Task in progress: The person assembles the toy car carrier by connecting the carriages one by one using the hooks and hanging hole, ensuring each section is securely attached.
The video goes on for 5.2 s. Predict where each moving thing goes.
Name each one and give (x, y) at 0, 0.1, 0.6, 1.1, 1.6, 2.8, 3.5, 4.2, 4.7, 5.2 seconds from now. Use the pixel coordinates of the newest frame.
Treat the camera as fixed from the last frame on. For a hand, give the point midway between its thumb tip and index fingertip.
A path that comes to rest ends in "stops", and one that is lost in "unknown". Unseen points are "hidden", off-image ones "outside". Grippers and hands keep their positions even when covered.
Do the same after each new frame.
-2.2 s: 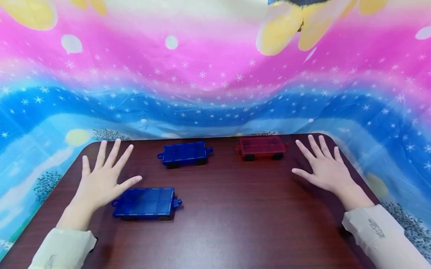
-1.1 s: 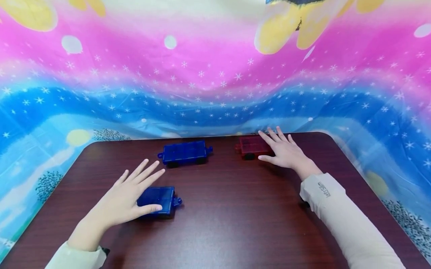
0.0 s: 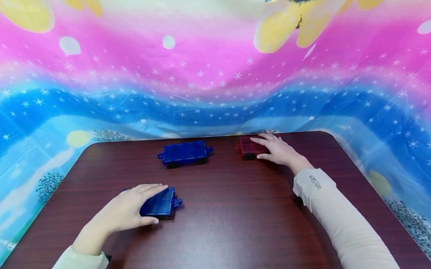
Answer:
blue toy carriage: (151, 203) (151, 203) (152, 203) (158, 203) (167, 203) (189, 194) (200, 189) (207, 189) stops
red toy carriage: (259, 147) (258, 147) (260, 148) (261, 150) (264, 155) (270, 170) (269, 176) (266, 182) (263, 185) (264, 187)
left hand: (165, 203) (165, 203) (167, 202) (172, 203) (181, 203) (203, 194) (213, 190) (220, 189) stops
right hand: (257, 148) (256, 148) (257, 150) (259, 152) (263, 156) (269, 173) (269, 180) (264, 186) (262, 189) (263, 190)

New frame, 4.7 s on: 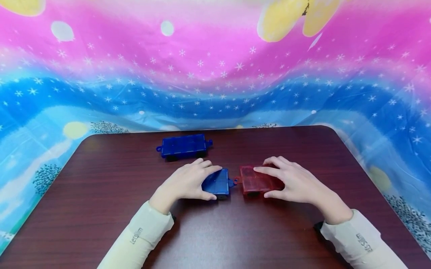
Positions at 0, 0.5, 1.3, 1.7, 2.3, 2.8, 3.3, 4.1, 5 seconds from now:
red toy carriage: (264, 181) (265, 182) (270, 184) (271, 185) (282, 184) stops
blue toy carriage: (184, 146) (184, 146) (184, 146) (184, 146) (184, 146) (184, 146) (185, 146) (186, 146) (171, 148)
left hand: (221, 184) (223, 184) (229, 186) (228, 186) (193, 170) (179, 147) unknown
right hand: (262, 184) (263, 185) (268, 189) (270, 188) (252, 176) (229, 176) (216, 185) (214, 191) (218, 190)

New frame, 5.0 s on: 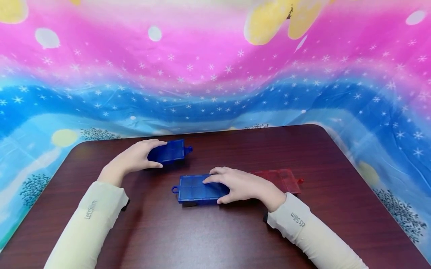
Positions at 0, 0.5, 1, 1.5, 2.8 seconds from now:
blue toy carriage: (164, 152) (148, 160) (140, 170) (137, 184) hidden
left hand: (166, 154) (150, 162) (141, 173) (138, 186) unknown

